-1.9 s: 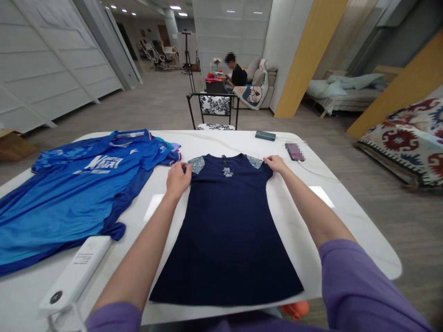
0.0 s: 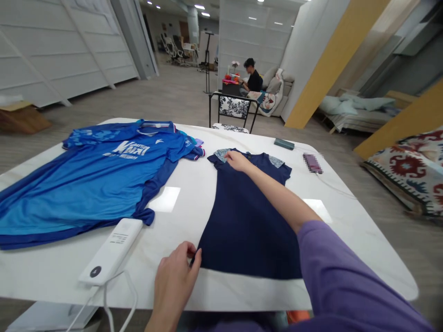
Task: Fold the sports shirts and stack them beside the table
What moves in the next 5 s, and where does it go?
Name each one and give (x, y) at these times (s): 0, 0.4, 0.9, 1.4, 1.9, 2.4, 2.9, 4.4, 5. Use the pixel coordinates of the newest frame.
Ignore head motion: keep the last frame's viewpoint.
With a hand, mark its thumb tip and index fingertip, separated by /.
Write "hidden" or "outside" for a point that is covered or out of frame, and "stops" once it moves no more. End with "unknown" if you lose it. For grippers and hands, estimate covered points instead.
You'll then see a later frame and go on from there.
navy T-shirt with patterned shoulders: (248, 212) (239, 207) (259, 207) (272, 210) (270, 210) (266, 210) (267, 208) (258, 204) (264, 209)
left hand: (198, 251)/(197, 257) (202, 254)/(198, 263) (232, 267)/(234, 266) (269, 271)/(270, 267) (252, 270)/(256, 242) (325, 286)/(316, 269) (318, 273)/(315, 270) (261, 256)/(260, 258) (246, 266)/(252, 262)
right hand: (229, 160)/(225, 159) (217, 158)/(212, 156) (234, 147)/(235, 144) (259, 157)/(252, 156) (235, 167)/(236, 157) (285, 164)/(290, 165) (288, 162)/(283, 160) (251, 154)/(251, 153) (254, 167)/(253, 162)

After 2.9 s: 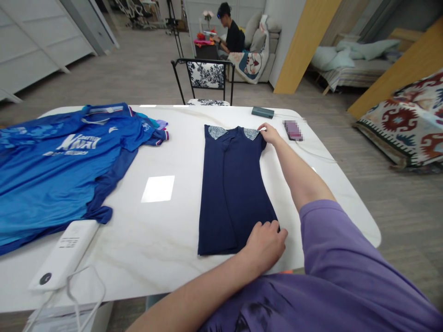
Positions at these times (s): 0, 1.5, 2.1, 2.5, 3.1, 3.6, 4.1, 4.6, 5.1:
navy T-shirt with patterned shoulders: (234, 186) (222, 185) (220, 190) (220, 193) (219, 233) (219, 202) (223, 189) (300, 193) (345, 201)
left hand: (282, 242)/(281, 239) (226, 236)/(224, 238) (206, 248)/(213, 243) (195, 253)/(207, 248) (194, 327)/(201, 327) (192, 165)/(192, 167) (210, 160)/(203, 157) (271, 165)/(243, 161) (315, 176)/(306, 169)
right hand: (263, 133)/(258, 131) (221, 130)/(222, 128) (218, 144)/(219, 138) (261, 259)/(246, 247) (265, 309)/(261, 309) (246, 161)/(247, 162) (231, 161)/(238, 158) (324, 161)/(325, 149) (344, 173)/(348, 165)

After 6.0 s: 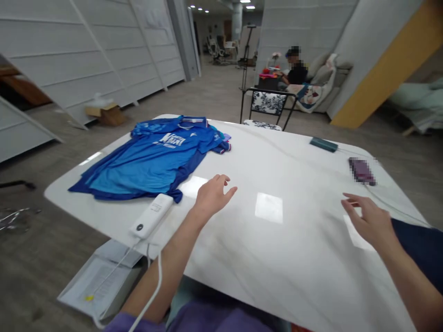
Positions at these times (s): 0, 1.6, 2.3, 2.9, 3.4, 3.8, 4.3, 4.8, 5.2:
bright blue Yantai marathon T-shirt: (154, 160) (183, 166) (271, 228) (275, 216) (281, 216) (284, 213) (278, 216) (273, 219) (265, 212)
left hand: (234, 187)/(230, 183) (199, 199)/(207, 194) (285, 206)/(284, 199) (271, 154)/(266, 147) (266, 185)/(258, 171) (228, 246)/(234, 226) (221, 267)/(226, 240) (213, 252)/(207, 247) (210, 253)/(210, 255)
right hand: (346, 205)/(343, 195) (249, 128)/(250, 126) (342, 173)/(343, 168) (302, 167)/(308, 158) (332, 176)/(341, 167) (306, 287)/(322, 254) (321, 307)/(338, 278) (252, 188)/(255, 189) (221, 151)/(227, 148)

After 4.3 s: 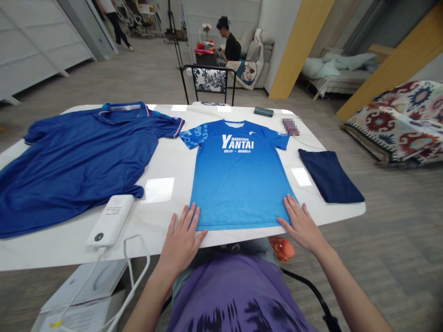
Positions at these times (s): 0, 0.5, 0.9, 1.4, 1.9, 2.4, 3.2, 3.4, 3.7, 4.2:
bright blue Yantai marathon T-shirt: (239, 172) (236, 175) (230, 176) (230, 176) (246, 176) (254, 178) (254, 180) (253, 179) (254, 180) (247, 177)
left hand: (205, 230)/(202, 208) (193, 222)/(186, 222) (190, 224)/(191, 226) (195, 223)/(195, 220) (225, 218)/(231, 215) (250, 227)/(249, 219) (247, 229)/(245, 224) (249, 232)/(247, 222) (235, 208)/(238, 200) (236, 213)/(237, 193)
right hand: (280, 220)/(285, 198) (212, 156)/(216, 157) (173, 135)/(178, 130) (181, 126)/(182, 124) (229, 111)/(228, 111) (238, 130)/(241, 125) (242, 131)/(246, 130) (246, 133)/(247, 132) (230, 122)/(232, 123) (219, 122)/(221, 121)

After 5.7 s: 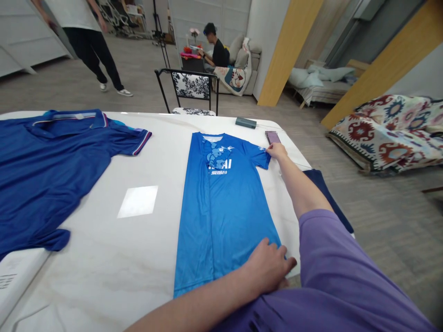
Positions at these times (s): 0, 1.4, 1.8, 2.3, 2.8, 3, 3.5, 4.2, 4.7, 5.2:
bright blue Yantai marathon T-shirt: (225, 207) (209, 209) (207, 210) (211, 207) (211, 204) (213, 205) (211, 205) (208, 213) (211, 210) (218, 211)
left hand: (291, 280)/(290, 266) (197, 275)/(196, 264) (197, 276)/(196, 283) (200, 257)/(200, 257) (212, 274)/(206, 255) (214, 273)/(208, 254) (213, 273)/(208, 255) (205, 290)/(205, 272) (197, 298)/(203, 284) unknown
right hand: (267, 151)/(268, 150) (195, 148)/(205, 148) (192, 163)/(185, 153) (230, 137)/(229, 136) (223, 130)/(226, 130) (222, 134)/(222, 135) (200, 142)/(203, 140) (199, 180)/(200, 173) (223, 143)/(225, 145) (227, 133)/(229, 135)

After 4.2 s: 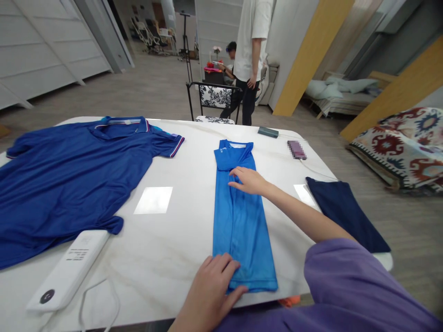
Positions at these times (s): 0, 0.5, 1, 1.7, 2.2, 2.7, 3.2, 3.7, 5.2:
bright blue Yantai marathon T-shirt: (240, 214) (241, 213) (241, 213) (242, 220) (251, 308) (242, 207) (240, 204) (255, 200) (356, 225)
left hand: (241, 287)/(241, 270) (234, 294)/(239, 281) unknown
right hand: (231, 183)/(231, 176) (250, 150)/(251, 152) (253, 141)/(254, 143) (274, 312)/(262, 279) outside (258, 172)/(259, 169) (253, 175)/(261, 170) (275, 168)/(274, 167) (326, 186)/(322, 173)

